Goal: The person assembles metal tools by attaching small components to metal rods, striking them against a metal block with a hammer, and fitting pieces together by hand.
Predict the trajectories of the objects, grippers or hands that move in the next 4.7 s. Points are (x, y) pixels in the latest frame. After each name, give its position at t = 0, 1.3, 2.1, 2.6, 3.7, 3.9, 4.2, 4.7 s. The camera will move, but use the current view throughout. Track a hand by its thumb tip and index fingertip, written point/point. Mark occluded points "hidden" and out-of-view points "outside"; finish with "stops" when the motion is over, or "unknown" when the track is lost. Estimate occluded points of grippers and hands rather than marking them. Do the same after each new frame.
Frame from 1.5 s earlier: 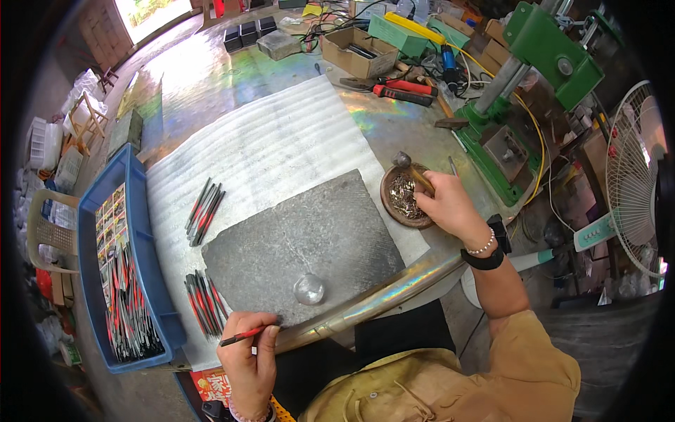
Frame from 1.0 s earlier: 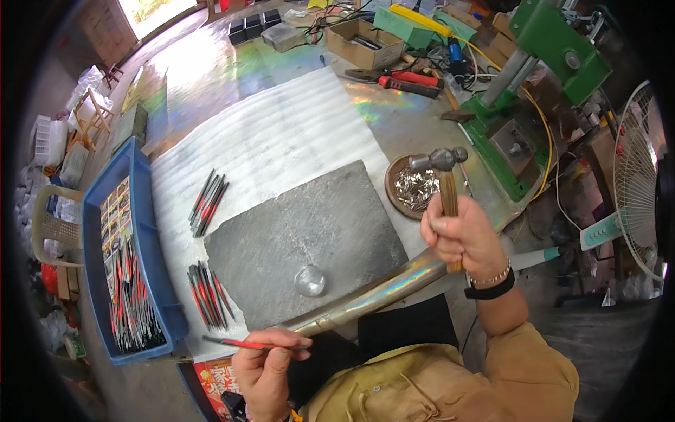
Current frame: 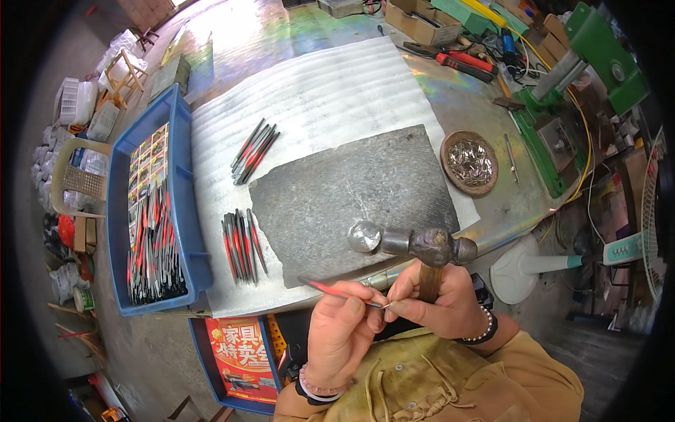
ball-peen hammer with wooden handle: (430, 268) (416, 218) (409, 225) (408, 225) (474, 254) (448, 266) (601, 308) (459, 272)
red and black metal rod: (340, 293) (296, 250) (306, 246) (313, 253) hidden hidden hidden hidden
left hand: (351, 302)/(363, 293) (337, 251)/(337, 246) (344, 242)/(345, 238) (347, 246)/(348, 242) (365, 259)/(377, 241) (361, 254)/(374, 241) stops
right hand: (395, 307)/(396, 300) (414, 239)/(410, 224) (410, 243)/(411, 226) (409, 243)/(409, 227) (477, 292)/(472, 235) (470, 307)/(456, 244) (510, 327)/(516, 264) (522, 311)/(533, 265)

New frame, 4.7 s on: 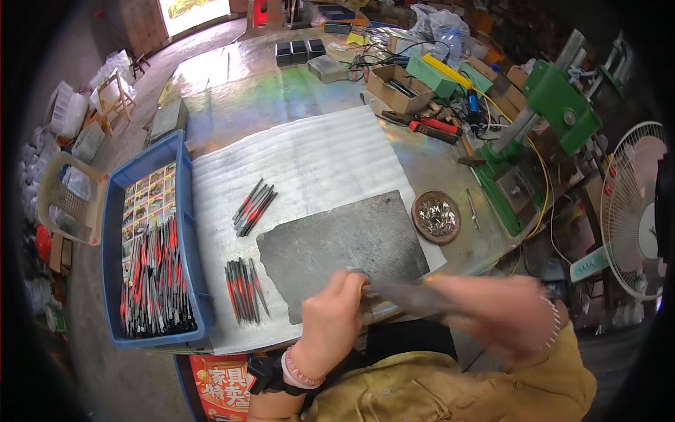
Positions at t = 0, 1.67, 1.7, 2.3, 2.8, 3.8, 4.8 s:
ball-peen hammer with wooden handle: (427, 300) (394, 259) stops
red and black metal rod: hidden (361, 307) (360, 312) (354, 331) (368, 335) (376, 338) (371, 347)
red and black metal rod: (472, 209) hidden hidden (444, 302) (379, 328) (382, 330) (374, 348)
left hand: (347, 295)/(358, 285) (357, 323)/(368, 319) (361, 322)/(371, 319) (360, 338)/(361, 317) (368, 341)/(367, 329) (375, 346)/(369, 339) (374, 332)/(375, 334)
right hand: (483, 322)/(484, 287) (476, 192)/(479, 190) (478, 193)/(479, 188) (454, 287)/(447, 281) (379, 333)/(378, 325) (378, 341)/(376, 329) (369, 313)/(377, 318)

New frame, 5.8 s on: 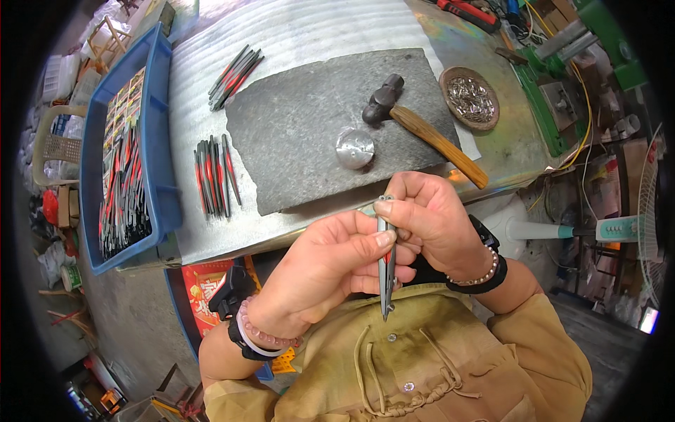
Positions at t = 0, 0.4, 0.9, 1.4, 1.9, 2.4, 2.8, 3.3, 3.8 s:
ball-peen hammer with wooden handle: (421, 129) (421, 129) (421, 129) (421, 129) (421, 129) (421, 129) (420, 129) (412, 125) (520, 143)
red and black metal rod: (383, 261) (398, 261) (412, 253) (282, 200) (204, 158) hidden hidden hidden hidden
red and black metal rod: (390, 262) (407, 262) (421, 254) (533, 129) (516, 119) (522, 113) stops
red and black metal rod: hidden hidden hidden hidden hidden hidden (233, 67) (220, 70) (291, 145)
left hand: (388, 232)/(400, 239) (402, 235)/(405, 240) (419, 228)/(418, 234) (287, 192)/(280, 190) (210, 163)/(203, 162) (200, 167)/(192, 161) (215, 90)/(208, 83) (214, 88)/(204, 93) (249, 165)/(242, 151)
right hand: (384, 202)/(393, 217) (404, 202)/(409, 215) (420, 199)/(425, 212) (535, 97)/(531, 108) (517, 94)/(520, 96) (493, 152)/(495, 139) (447, 172)/(451, 138) (434, 152)/(444, 141) (482, 164)/(485, 138)

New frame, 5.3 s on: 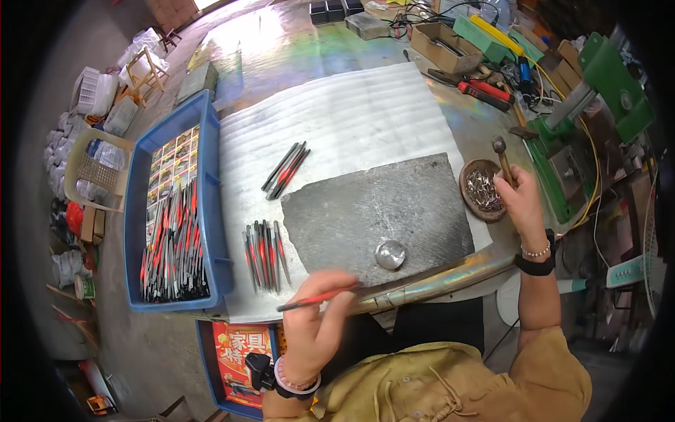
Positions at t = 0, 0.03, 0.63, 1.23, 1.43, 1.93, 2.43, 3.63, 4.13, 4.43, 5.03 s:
ball-peen hammer with wooden handle: (506, 169) (508, 168) (468, 263) (452, 282) (454, 281) (462, 283) (462, 288) (444, 242) (440, 243) (439, 245) (450, 250)
red and black metal rod: (319, 299) (316, 298) (365, 294) (383, 293) (384, 293) (386, 294) (386, 295) (330, 258) (341, 261) (342, 257) (344, 256)
left hand: (348, 293)/(348, 279) (346, 294)/(347, 280) (378, 302)/(380, 293) (384, 304)/(392, 292) (383, 303)/(391, 291) (384, 302)/(394, 292) (383, 303)/(394, 291) (358, 261)/(355, 255) (374, 262)/(369, 259) stops
right hand: (497, 180)/(499, 182) (498, 180)/(500, 183) (441, 296)/(441, 292) (423, 306)/(421, 303) (425, 306)/(421, 306) (432, 304)/(427, 302) (424, 308)/(422, 302) (429, 260)/(433, 239) stops

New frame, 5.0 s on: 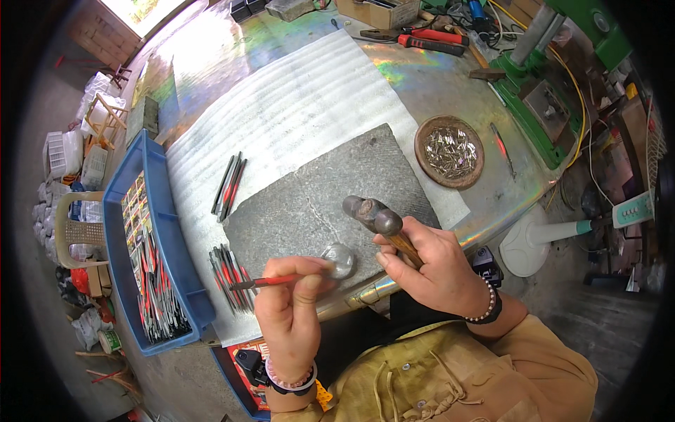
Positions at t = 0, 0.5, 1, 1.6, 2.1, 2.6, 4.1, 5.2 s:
ball-peen hammer with wooden handle: (406, 244) (416, 253) (360, 312) (411, 310) (402, 322) (402, 318) (390, 227) (390, 227)
red and black metal rod: (502, 148) (502, 148) (502, 148) (502, 148) (502, 148) (502, 148) hidden (458, 330)
red and black metal rod: (277, 281) (339, 293) hidden hidden hidden hidden (273, 280) (361, 312)
left hand: (317, 272)/(313, 268) (330, 279)/(337, 268) (343, 288)/(349, 266) (339, 281)/(348, 266) (341, 279)/(349, 267) (340, 280)/(348, 268) (288, 279)/(302, 275) (368, 320)/(373, 303)

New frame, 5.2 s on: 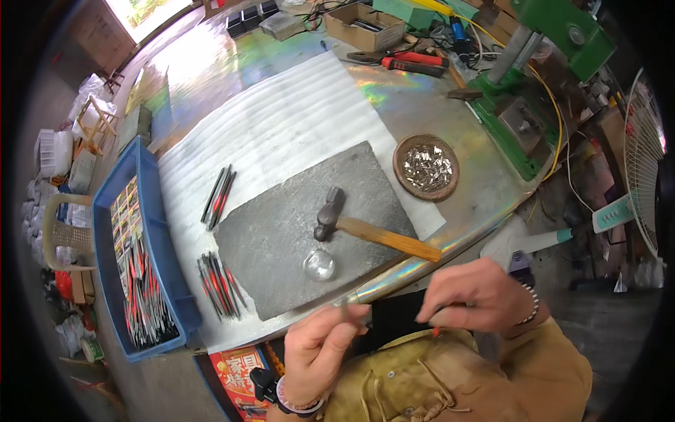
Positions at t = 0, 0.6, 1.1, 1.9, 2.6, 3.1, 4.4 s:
red and black metal rod: (437, 325) (361, 330) (362, 338) (357, 342) (369, 338) (375, 341) (485, 164)
red and black metal rod: (345, 313) (356, 330) (356, 339) (354, 342) (365, 342) (372, 346) (205, 278)
left hand: (351, 320)/(356, 306) (361, 344)/(359, 329) (363, 349)/(361, 335) (365, 357)/(362, 353) (377, 339)/(373, 336) (379, 337)/(376, 335) (220, 284)/(214, 282)
right hand: (433, 320)/(426, 311) (360, 339)/(361, 326) (356, 346)/(352, 334) (357, 350)/(359, 340) (360, 308)/(373, 315) (370, 305)/(378, 317) (476, 139)/(481, 144)

